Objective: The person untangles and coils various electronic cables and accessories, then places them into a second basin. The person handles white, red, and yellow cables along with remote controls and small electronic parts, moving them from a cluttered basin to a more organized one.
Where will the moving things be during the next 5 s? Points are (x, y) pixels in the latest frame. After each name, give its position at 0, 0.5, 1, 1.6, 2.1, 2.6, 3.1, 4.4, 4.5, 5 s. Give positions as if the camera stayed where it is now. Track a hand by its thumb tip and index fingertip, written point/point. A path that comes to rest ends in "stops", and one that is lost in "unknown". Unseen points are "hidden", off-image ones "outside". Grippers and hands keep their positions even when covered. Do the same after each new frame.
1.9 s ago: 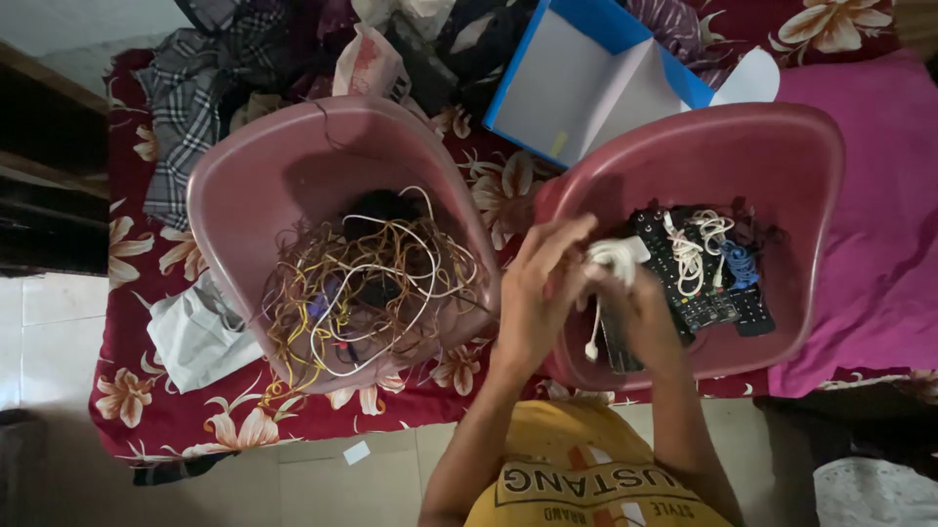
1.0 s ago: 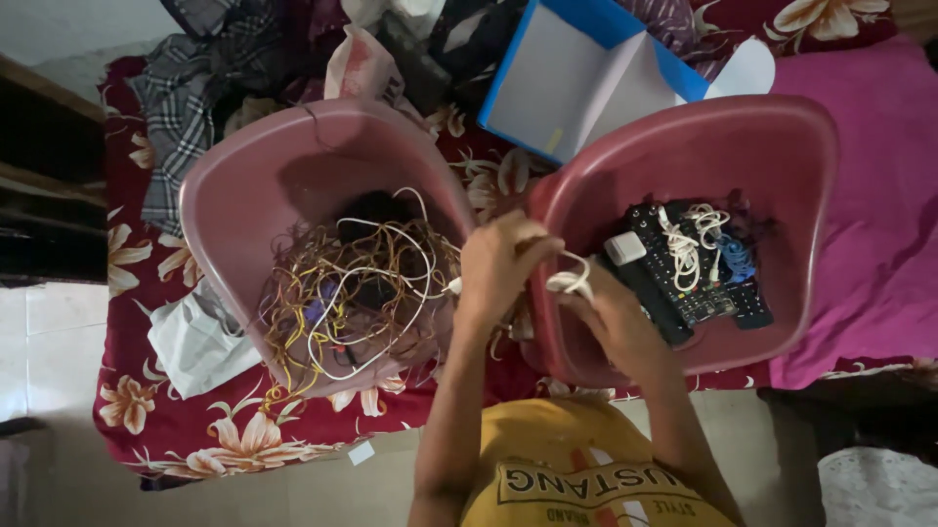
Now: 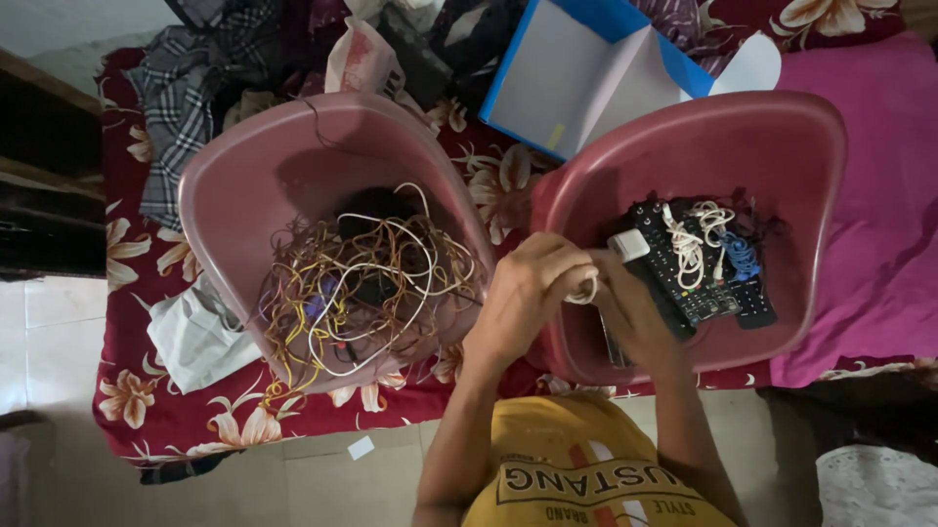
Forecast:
white charging cable: (582, 284) (568, 290) (626, 226) (618, 234) (628, 229) (634, 232) (615, 243) (630, 249) (633, 252) (642, 250)
left hand: (586, 274)/(587, 259) (567, 264)/(571, 256) (587, 294)/(592, 279) (574, 264)/(562, 220) (596, 305)/(617, 272) (615, 268)/(608, 249) (599, 261)/(589, 252) (613, 254)/(621, 213) (615, 256)/(630, 226) (625, 250)/(632, 226)
right hand: (592, 282)/(582, 263) (580, 303)/(586, 284) (630, 240)/(636, 214) (620, 246)/(628, 224) (630, 244)/(642, 222) (637, 249)/(657, 229) (614, 260)/(633, 237) (616, 270)/(632, 244) (615, 275)/(633, 249) (623, 262)/(654, 249)

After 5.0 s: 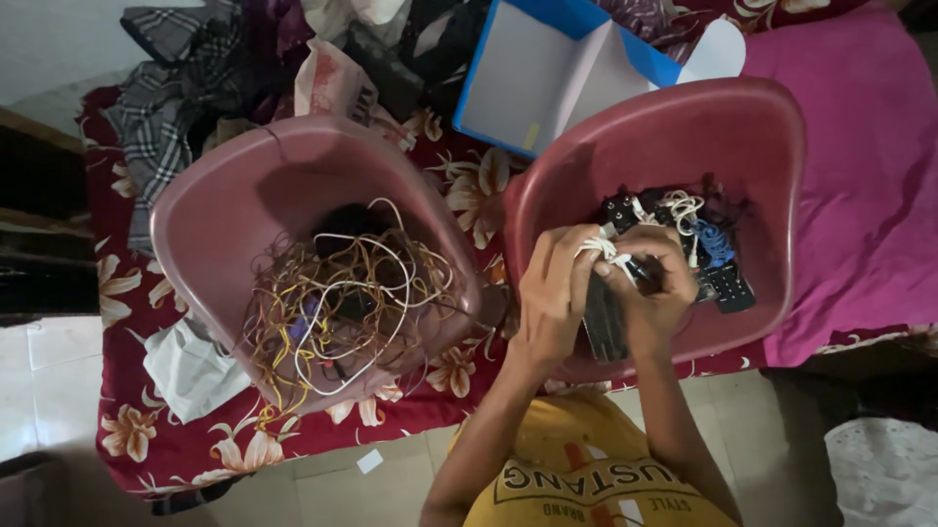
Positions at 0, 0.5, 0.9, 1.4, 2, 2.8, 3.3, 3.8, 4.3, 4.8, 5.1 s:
white charging cable: (604, 252) (676, 224) (706, 223) (673, 248) stops
long bright white cable: (359, 300) (359, 300) (359, 300) (359, 300) (359, 300) (359, 300) (349, 309) (362, 311) (370, 299) (351, 290) (372, 273)
tangle of yellow and brown wires: (342, 307) (342, 307) (342, 307) (342, 307) (342, 307) (348, 307) (352, 310) (348, 314) (359, 316) (330, 313) (334, 314)
left hand: (589, 252)/(593, 228) (668, 256)/(658, 195) (702, 256)/(700, 206) (642, 259)/(641, 214) (394, 293)/(362, 273) (332, 281)/(329, 275) (371, 242)/(347, 214) (337, 247)/(319, 230) (381, 285)/(380, 282) (403, 285)/(400, 273) (393, 295)/(389, 281)
right hand: (592, 263)/(620, 248) (672, 247)/(707, 227) (709, 257)/(726, 228) (641, 251)/(652, 216) (422, 304)/(395, 270) (392, 313)/(370, 293) (403, 270)/(382, 250) (400, 290)/(390, 260) (422, 303)/(423, 280) (418, 281)/(411, 269) (405, 275)/(406, 241)

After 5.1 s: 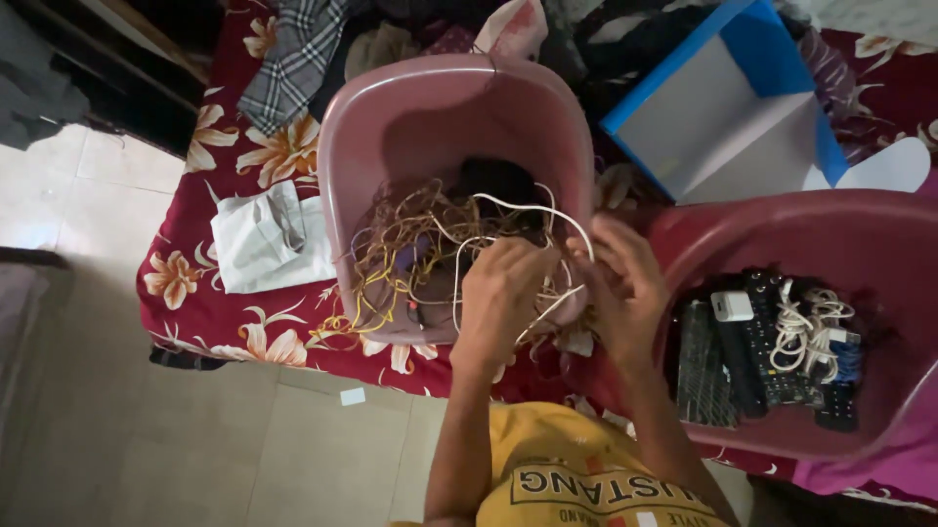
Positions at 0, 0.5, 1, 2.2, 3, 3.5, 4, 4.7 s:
long bright white cable: (535, 242) (555, 219) (622, 273) (743, 283) (656, 297) (791, 292) (666, 291) (682, 286)
left hand: (549, 271)/(554, 257) (585, 245)/(584, 217) (608, 288)/(615, 272) (674, 325)/(666, 319) (660, 293)/(663, 284) (641, 328)/(646, 303) (657, 275)/(648, 271) (689, 288)/(669, 262)
right hand: (581, 259)/(597, 226) (610, 297)/(599, 285) (651, 289)/(642, 264) (748, 288)/(708, 296) (644, 320)/(623, 289) (769, 280)/(737, 307) (650, 302)/(626, 300) (654, 302)/(639, 290)

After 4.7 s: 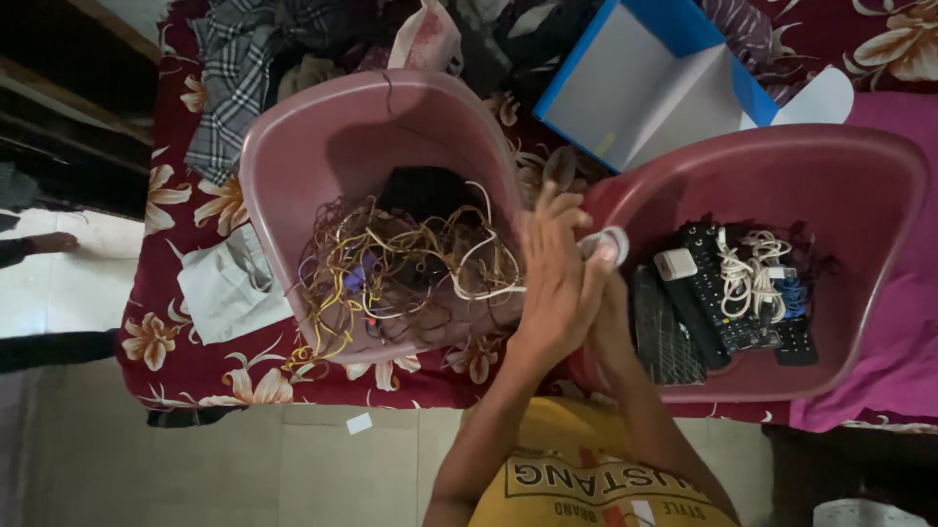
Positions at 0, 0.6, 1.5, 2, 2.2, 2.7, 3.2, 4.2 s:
long bright white cable: (604, 247) (673, 229) (607, 250) (715, 242) (796, 320) (712, 251) (587, 285) (561, 309)
left hand: (601, 248)/(579, 227) (520, 254)/(523, 239) (578, 245)/(576, 232) (510, 268)/(525, 237) (394, 231)/(401, 209) (588, 301)/(592, 284) (589, 297)/(587, 285) (563, 273)/(563, 260)
right hand: (587, 268)/(574, 260) (639, 233)/(624, 234) (573, 273)/(574, 246) (670, 247)/(652, 246) (730, 296)/(753, 277) (672, 253)/(658, 244) (589, 313)/(581, 290) (579, 317)/(572, 298)

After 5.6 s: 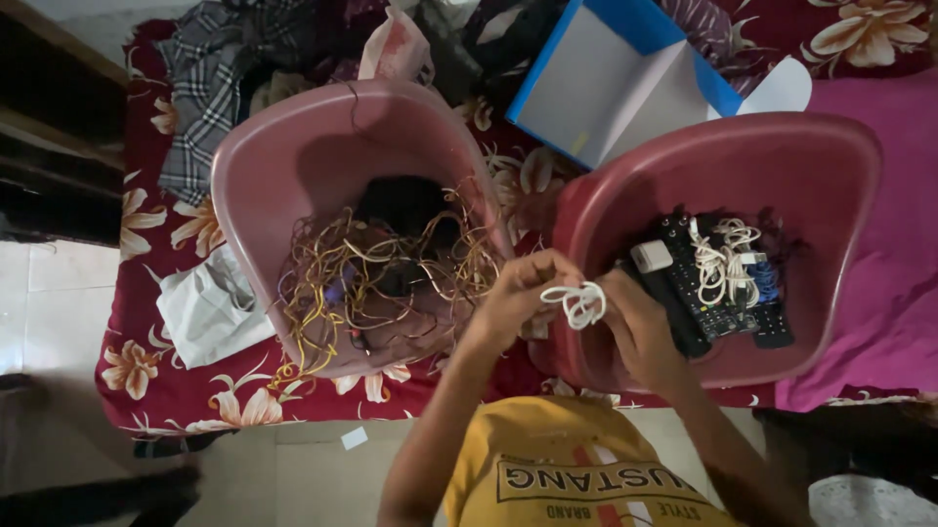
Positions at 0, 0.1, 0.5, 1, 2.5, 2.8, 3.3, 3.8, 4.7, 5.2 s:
long bright white cable: (579, 302) (587, 287) (574, 262) (598, 249) (552, 295) (549, 292) (588, 279) (686, 278) stops
left hand: (572, 284)/(579, 285) (574, 286)/(584, 285) (569, 310)/(573, 292) (582, 297)/(588, 277) (597, 293)/(553, 277) (592, 283)/(549, 272) (621, 292)/(587, 264) (710, 295)/(700, 248) (581, 291)/(580, 257) (391, 273)/(387, 260)
right hand: (598, 300)/(591, 292) (603, 287)/(596, 282) (594, 278)/(590, 269) (612, 268)/(608, 245) (584, 306)/(566, 288) (580, 301)/(566, 285) (607, 294)/(603, 273) (715, 295)/(731, 270) (592, 296)/(592, 260) (456, 295)/(444, 272)

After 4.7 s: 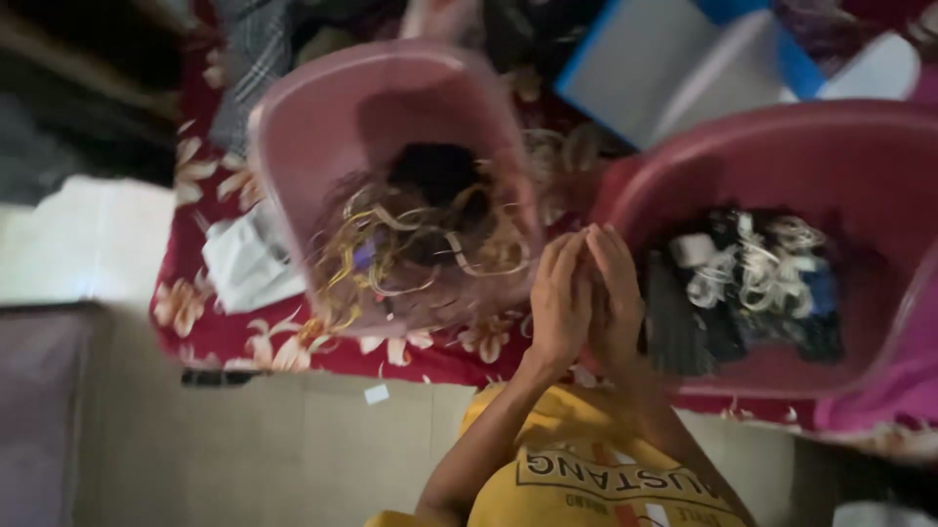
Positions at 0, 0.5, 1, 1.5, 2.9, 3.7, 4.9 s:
cream white cable: (447, 242) (395, 228) (361, 199) (291, 205) (489, 243) (636, 222) (657, 231)
tangle of yellow and brown wires: (403, 249) (403, 249) (365, 230) (357, 237) (350, 254) stops
left hand: (579, 269)/(581, 234) (382, 241)/(379, 226) (377, 209)/(374, 207) (307, 230)/(299, 217) (520, 237)/(521, 215) (503, 254)/(506, 245) (486, 248)/(489, 232)
right hand: (591, 276)/(593, 238) (451, 266)/(438, 242) (411, 230)/(394, 192) (424, 192)/(416, 187) (541, 236)/(519, 233) (643, 203)/(627, 191) (655, 219)/(641, 243)

